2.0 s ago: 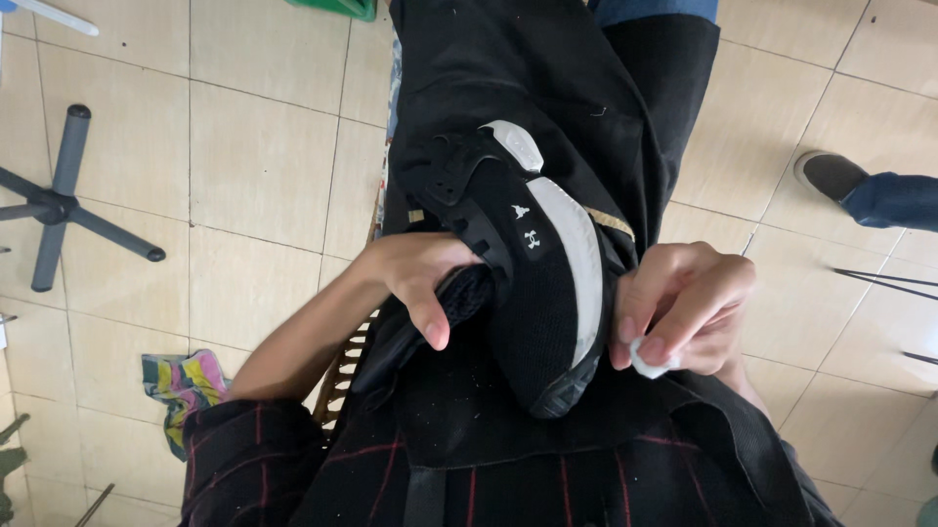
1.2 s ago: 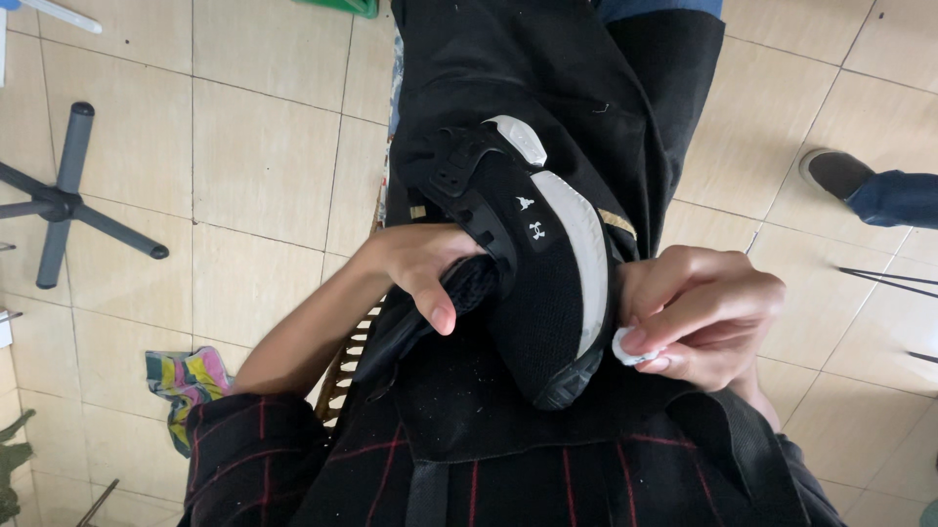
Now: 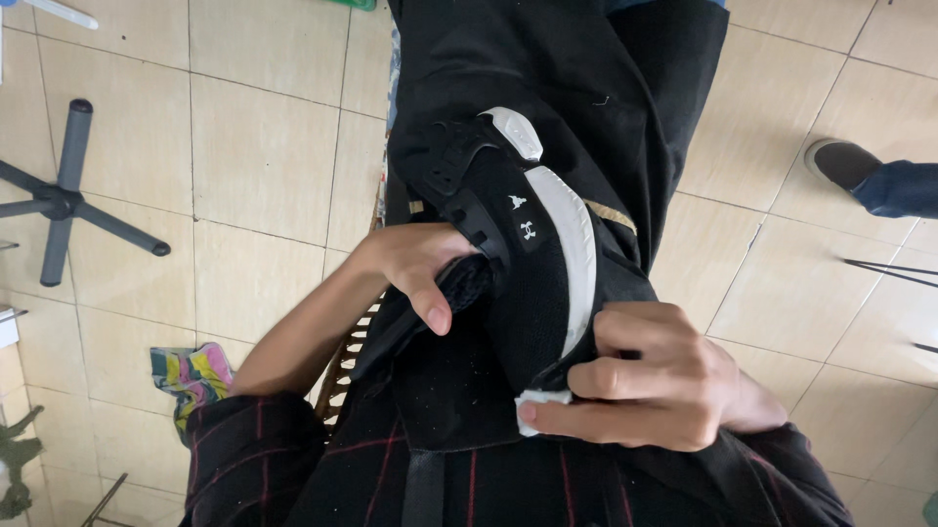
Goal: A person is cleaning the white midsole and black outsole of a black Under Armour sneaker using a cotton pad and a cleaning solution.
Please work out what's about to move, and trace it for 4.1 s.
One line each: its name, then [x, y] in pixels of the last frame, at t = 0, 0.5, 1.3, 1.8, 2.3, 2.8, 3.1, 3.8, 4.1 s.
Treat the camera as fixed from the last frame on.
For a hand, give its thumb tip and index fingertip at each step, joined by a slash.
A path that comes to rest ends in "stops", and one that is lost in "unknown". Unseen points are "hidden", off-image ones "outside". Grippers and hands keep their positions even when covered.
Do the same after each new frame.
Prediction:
black sneaker with white midsole: [520, 252] [521, 168] [546, 156] [560, 172] [573, 184] [581, 192] [569, 190] [425, 125] [505, 85]
white cotton pad: [536, 408] [705, 209] [695, 136] [600, 139] [641, 254] [587, 292] [616, 147] [750, 127] [691, 93]
left hand: [440, 331]/[533, 280] [444, 121]/[513, 144] [600, 264]/[591, 46] [608, 274]/[623, 74] [605, 305]/[634, 82] [621, 309]/[647, 94] [600, 291]/[636, 86] [335, 245]/outside outside
right hand: [541, 411]/[535, 408] [727, 223]/[713, 224] [712, 158]/[707, 141] [607, 160]/[599, 149] [650, 274]/[638, 260] [599, 306]/[583, 300] [631, 165]/[631, 154] [756, 154]/[764, 125] [688, 120]/[709, 84]

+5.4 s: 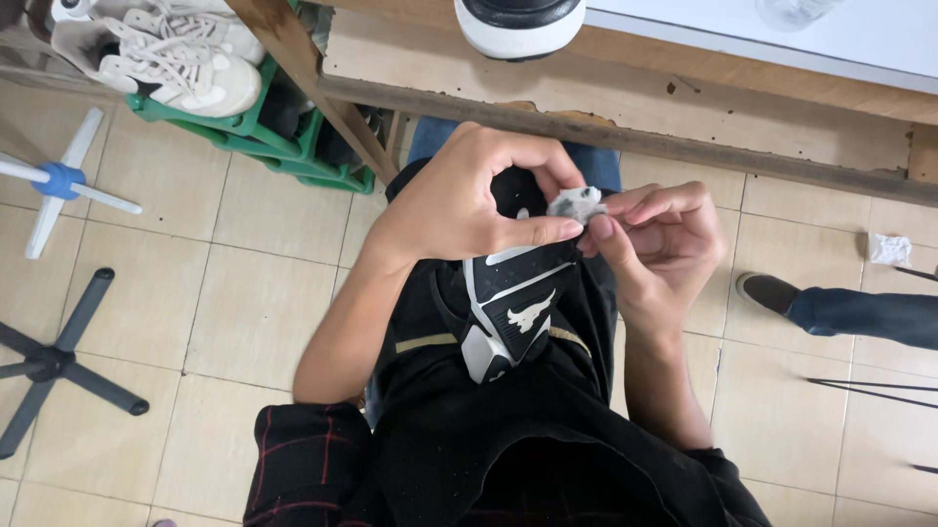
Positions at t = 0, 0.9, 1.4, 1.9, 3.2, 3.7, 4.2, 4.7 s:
black sneaker with white midsole: [510, 278] [557, 254] [570, 247] [569, 243] [526, 259] [522, 261] [514, 261] [509, 259]
white cotton pad: [577, 205] [640, 180] [648, 173] [637, 159] [591, 172] [584, 179] [575, 184] [550, 201]
thin metal tool: hidden hidden hidden hidden [621, 228] [592, 189] [581, 196] hidden
left hand: [585, 240]/[585, 213] [634, 214]/[637, 186] [642, 205]/[646, 183] [635, 193]/[637, 172] [596, 210]/[595, 180] [583, 209]/[588, 187] [572, 202]/[571, 191] [573, 233]/[557, 217]
right hand: [601, 222]/[640, 228] [638, 241]/[636, 230] [658, 227]/[644, 219] [640, 72]/[645, 84] [586, 199]/[600, 192] [611, 193]/[600, 199] [596, 200]/[591, 202] [552, 206]/[559, 202]

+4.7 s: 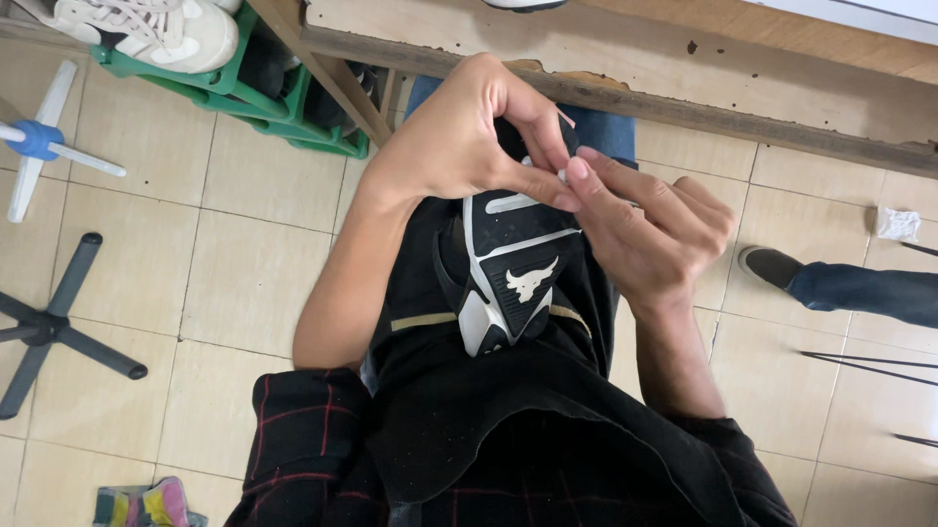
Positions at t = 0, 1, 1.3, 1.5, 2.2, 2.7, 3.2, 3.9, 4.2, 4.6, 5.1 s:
black sneaker with white midsole: [516, 242] [514, 227] [512, 236] [506, 239] [509, 238] [522, 267] [522, 259] [517, 256] stops
white cotton pad: [564, 176] [573, 214] [534, 206] [502, 216] [571, 191] [601, 211] [610, 212] [590, 187] [582, 194] [581, 197] [585, 210]
thin metal tool: hidden hidden [601, 214] hidden hidden hidden hidden [596, 194] hidden hidden hidden
left hand: [590, 214]/[572, 195] [565, 116]/[583, 100] [517, 81]/[566, 143] [508, 82]/[562, 145] [535, 123]/[560, 132] [599, 238]/[606, 202] [599, 238]/[589, 190] [588, 208]/[588, 188] [589, 216]/[578, 194] [582, 212]/[573, 201] [589, 231]/[587, 175]
right hand: [565, 181]/[573, 177] [572, 217]/[582, 216] [556, 200]/[536, 213] [526, 206]/[507, 218] [588, 188]/[569, 203] [613, 218]/[617, 211] [621, 213]/[629, 221] [614, 200]/[614, 205] [607, 191]/[605, 206] [589, 214]/[592, 209] [585, 221]/[582, 235]

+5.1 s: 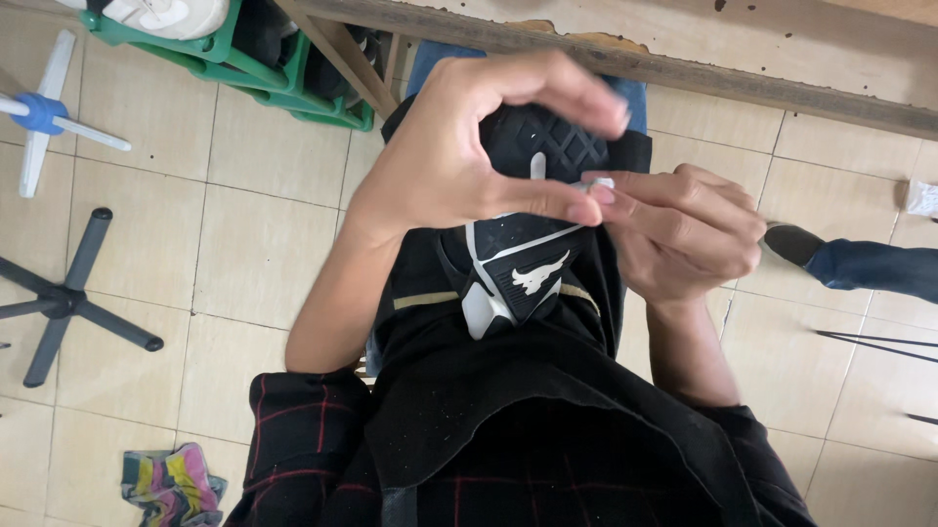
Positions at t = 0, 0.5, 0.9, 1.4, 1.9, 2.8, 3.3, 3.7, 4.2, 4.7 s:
white cotton pad: [598, 186] [549, 177] [544, 195] [518, 196] [614, 176] [617, 163] [617, 158] [605, 176] [554, 202] [547, 190]
thin metal tool: hidden hidden hidden hidden hidden hidden hidden [630, 187] [610, 213] hidden
left hand: [602, 211]/[602, 147] [514, 51]/[587, 100] [519, 49]/[601, 107] [511, 55]/[592, 107] [609, 209]/[614, 173] [608, 190]/[617, 172] [598, 181]/[608, 170] [605, 195]/[591, 191] [556, 119]/[606, 111] [542, 107]/[599, 108]
right hand: [598, 198]/[595, 213] [585, 168]/[540, 194] [581, 180]/[543, 204] [542, 195]/[523, 214] [627, 180]/[641, 169] [624, 179]/[635, 180] [633, 168]/[640, 178] [577, 183]/[594, 182] [571, 198]/[549, 211] [561, 182]/[531, 203]

